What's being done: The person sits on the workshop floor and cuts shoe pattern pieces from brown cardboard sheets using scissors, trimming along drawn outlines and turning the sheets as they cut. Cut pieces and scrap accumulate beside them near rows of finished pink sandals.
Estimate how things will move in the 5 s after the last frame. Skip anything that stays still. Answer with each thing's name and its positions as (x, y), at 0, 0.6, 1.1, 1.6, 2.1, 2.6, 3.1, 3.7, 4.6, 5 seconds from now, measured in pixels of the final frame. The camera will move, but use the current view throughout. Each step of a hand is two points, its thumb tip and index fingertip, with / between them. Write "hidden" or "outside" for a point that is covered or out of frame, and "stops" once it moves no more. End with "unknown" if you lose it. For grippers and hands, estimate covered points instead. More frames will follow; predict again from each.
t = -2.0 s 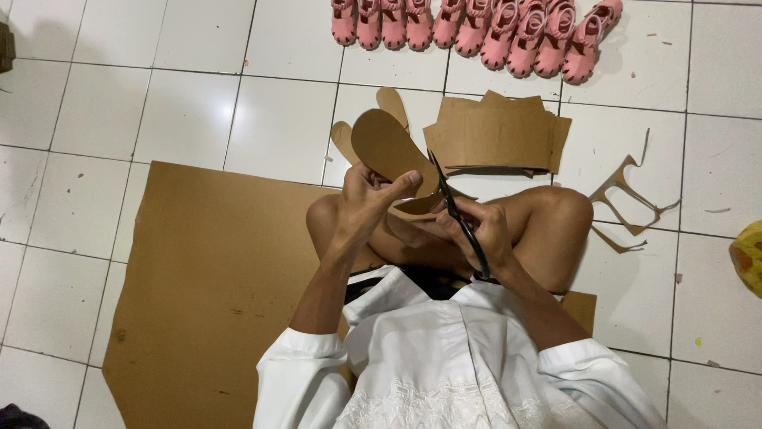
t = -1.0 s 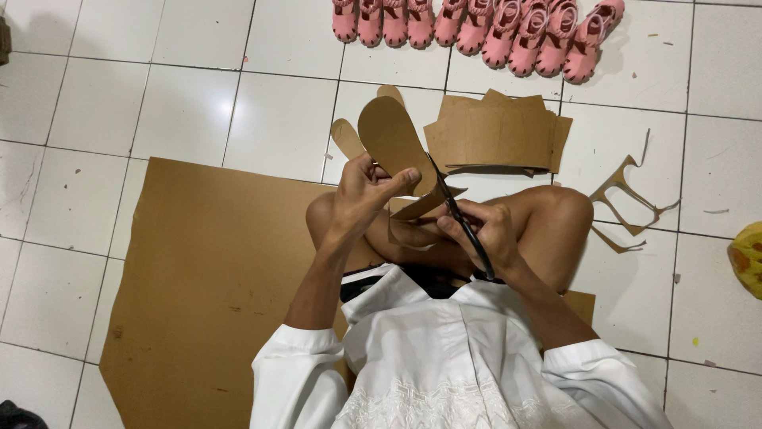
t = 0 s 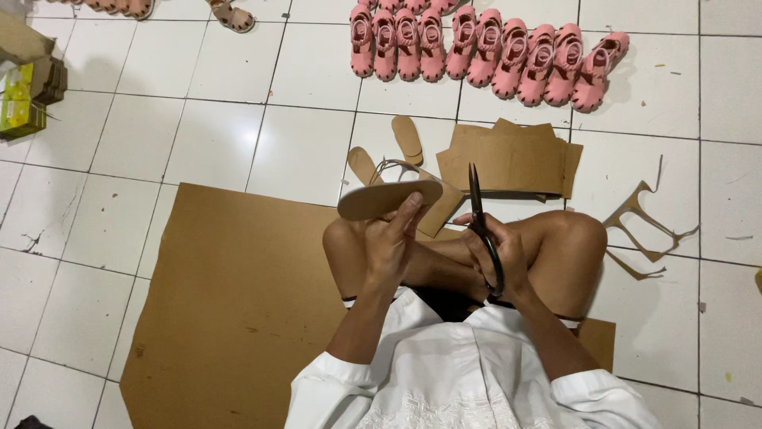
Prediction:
black scissors: (480, 223) (473, 234) (481, 247) (504, 212) (506, 251) (525, 228) (502, 215) (487, 236) (452, 206) (525, 201)
brown cardboard insole with grey back: (388, 199) (387, 213) (387, 217) (445, 236) (459, 233) (449, 244) (430, 216) (374, 152) (358, 156) (355, 164)
cardboard sheet with traced insole outline: (437, 207) (437, 207) (437, 207) (437, 207) (437, 207) (437, 207) (437, 207) (437, 207) (364, 187) (419, 161)
left hand: (414, 199)/(408, 187) (418, 217)/(407, 205) (423, 228)/(411, 215) (456, 258)/(454, 243) (457, 255)/(438, 206) (434, 234)/(442, 210) (408, 202)/(420, 188) (357, 142)/(334, 116) (358, 160)/(352, 161) (367, 169)/(350, 172)
right hand: (464, 232)/(460, 225) (455, 258)/(472, 221) (472, 278)/(485, 235) (470, 238)/(481, 210) (467, 254)/(486, 234) (485, 234)/(501, 216) (472, 229)/(479, 211) (472, 229)/(469, 229) (432, 209)/(451, 197) (496, 190)/(514, 185)

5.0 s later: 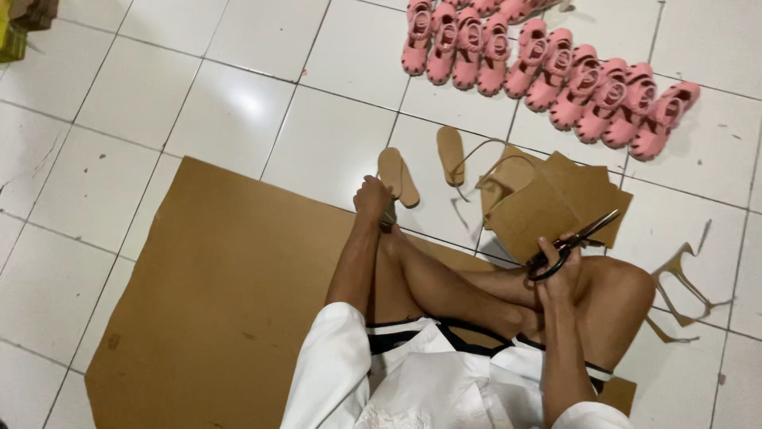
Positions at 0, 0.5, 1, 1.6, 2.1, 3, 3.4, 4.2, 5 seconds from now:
black scissors: (569, 244) (569, 251) (494, 279) (494, 277) (498, 277) (498, 281) (509, 289) (507, 287) (515, 299)
cardboard sheet with traced insole outline: (527, 217) (577, 255) (546, 205) (570, 251) (586, 262) (581, 274) (615, 302) (616, 313) (609, 330)
left hand: (399, 176)/(377, 175) (499, 248)/(496, 230) (462, 195)/(449, 164) (468, 221)/(456, 190) (473, 222)/(461, 195) (471, 222)/(462, 203) (479, 241)/(472, 213) (482, 242)/(474, 218) (484, 243)/(474, 233)
right hand: (539, 227)/(559, 225) (537, 249)/(554, 242) (484, 289)/(477, 265) (482, 283)/(476, 266) (485, 282)/(487, 275) (488, 290)/(483, 266) (493, 288)/(489, 276) (495, 292)/(492, 278) (499, 298)/(489, 278)

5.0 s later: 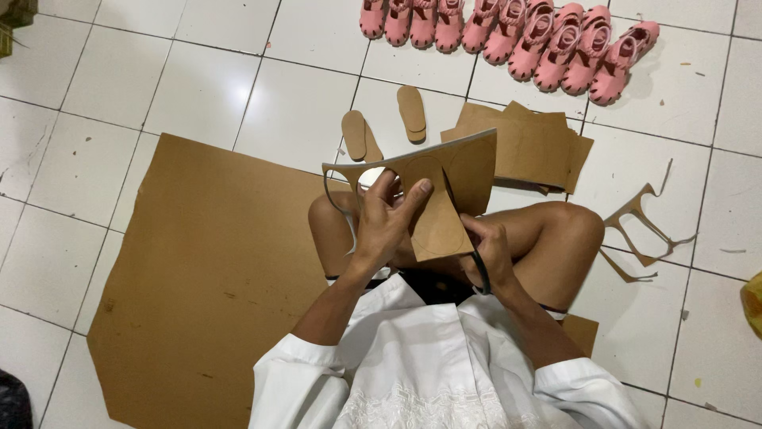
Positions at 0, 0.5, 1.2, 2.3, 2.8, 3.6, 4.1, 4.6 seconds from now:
black scissors: (470, 244) (473, 255) (470, 241) (462, 224) (461, 224) (463, 225) (455, 200) (448, 196)
cardboard sheet with traced insole outline: (433, 188) (435, 191) (438, 202) (435, 221) (428, 223) (413, 216) (405, 173) (398, 181)
left hand: (426, 185)/(421, 179) (429, 185)/(423, 181) (433, 186)/(420, 205) (437, 200)/(413, 219) (437, 200)/(412, 214) (429, 188)/(415, 199) (433, 181)/(405, 149) (419, 172)/(398, 151)
right hand: (455, 244)/(446, 226) (459, 241)/(447, 221) (442, 231)/(450, 228) (452, 229)/(451, 224) (451, 232)/(452, 228) (451, 231)/(452, 227) (440, 201)/(434, 202) (434, 199)/(435, 201)

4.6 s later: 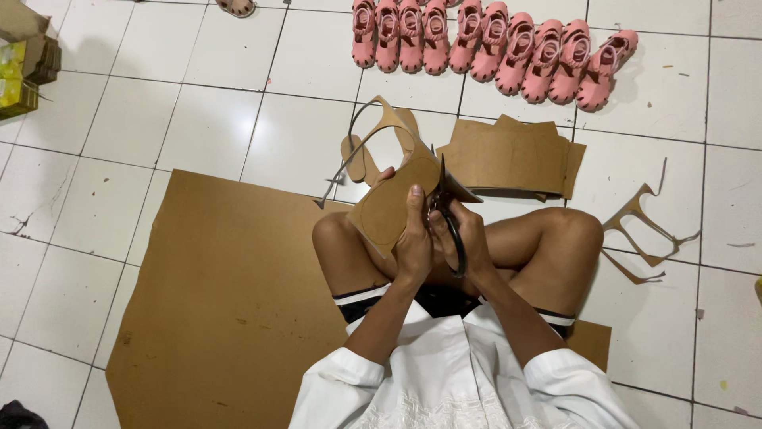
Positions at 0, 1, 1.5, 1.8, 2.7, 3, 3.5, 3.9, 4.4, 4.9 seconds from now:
black scissors: (446, 210) (454, 210) (457, 213) (459, 215) (453, 218) (454, 220) (456, 224) (451, 215) (451, 219) (453, 224)
cardboard sheet with traced insole outline: (396, 199) (399, 202) (395, 203) (394, 204) (392, 200) (390, 198) (386, 188) (389, 175) stops
left hand: (415, 189)/(395, 171) (419, 196)/(399, 171) (416, 196)/(403, 169) (416, 196)/(405, 167) (413, 196)/(406, 176) (412, 195)/(407, 175) (409, 193)/(406, 176) (417, 195)/(405, 189) (415, 194)/(411, 197) (414, 194)/(405, 188)
right hand: (433, 214)/(435, 216) (437, 213)/(442, 219) (439, 217)/(443, 220) (442, 218)/(443, 215) (437, 222)/(444, 230) (438, 225)/(439, 223) (441, 228)/(441, 223) (435, 219)/(441, 227) (437, 224)/(444, 235) (437, 229)/(435, 221)

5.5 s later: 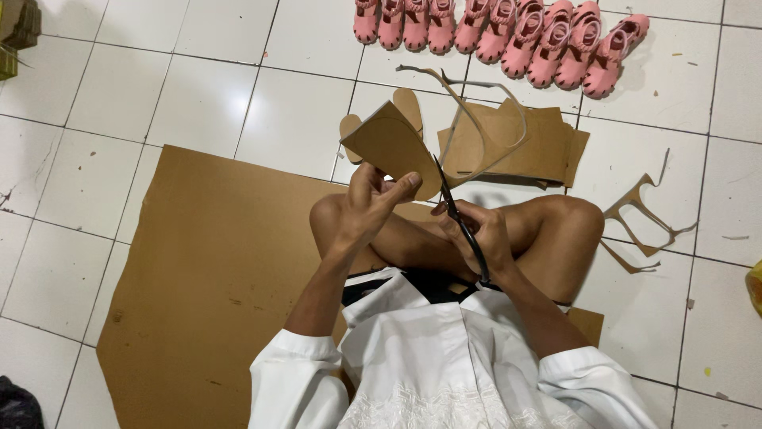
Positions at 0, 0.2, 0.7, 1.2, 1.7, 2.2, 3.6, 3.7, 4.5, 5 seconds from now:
black scissors: (456, 214) (457, 216) (455, 218) (457, 220) (448, 228) (454, 226) (459, 226) stops
cardboard sheet with traced insole outline: (391, 148) (393, 149) (406, 162) (407, 164) (404, 173) (413, 179) (423, 201) (425, 202) (428, 213) (430, 222)
left hand: (413, 176)/(409, 162) (413, 178)/(410, 163) (415, 176)/(411, 163) (417, 179)/(414, 166) (400, 176)/(393, 157) (416, 182)/(410, 168) (418, 188)/(417, 179) (418, 187)/(417, 179) (425, 198)/(424, 185) (429, 206)/(430, 192)
right hand: (438, 216)/(439, 215) (438, 219)/(440, 218) (438, 221)/(442, 226) (441, 224)/(443, 222) (437, 234)/(437, 224) (432, 227)/(430, 200) (449, 224)/(442, 215) (449, 225)/(444, 219) (451, 229)/(442, 210) (455, 230)/(447, 219)

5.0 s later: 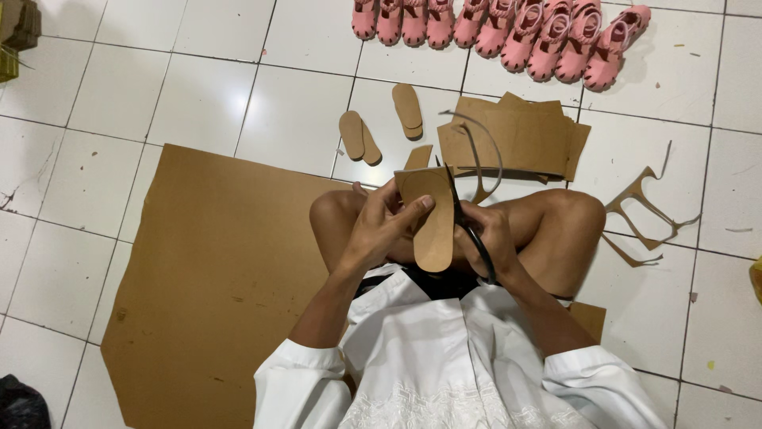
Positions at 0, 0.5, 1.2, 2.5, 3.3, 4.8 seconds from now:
black scissors: (461, 219) (461, 219) (457, 220) (444, 192) (444, 196) (444, 202)
cardboard sheet with traced insole outline: (430, 217) (425, 218) (412, 207) (402, 184) (394, 179) (385, 179)
left hand: (429, 201)/(430, 187) (426, 201)/(430, 186) (409, 182)/(420, 171) (417, 185)/(397, 152) (407, 173)/(394, 144) (406, 171)/(397, 151)
right hand: (455, 226)/(448, 214) (449, 228)/(448, 217) (445, 225)/(446, 225) (430, 194)/(431, 201) (429, 199)/(427, 200) (427, 204)/(428, 200)

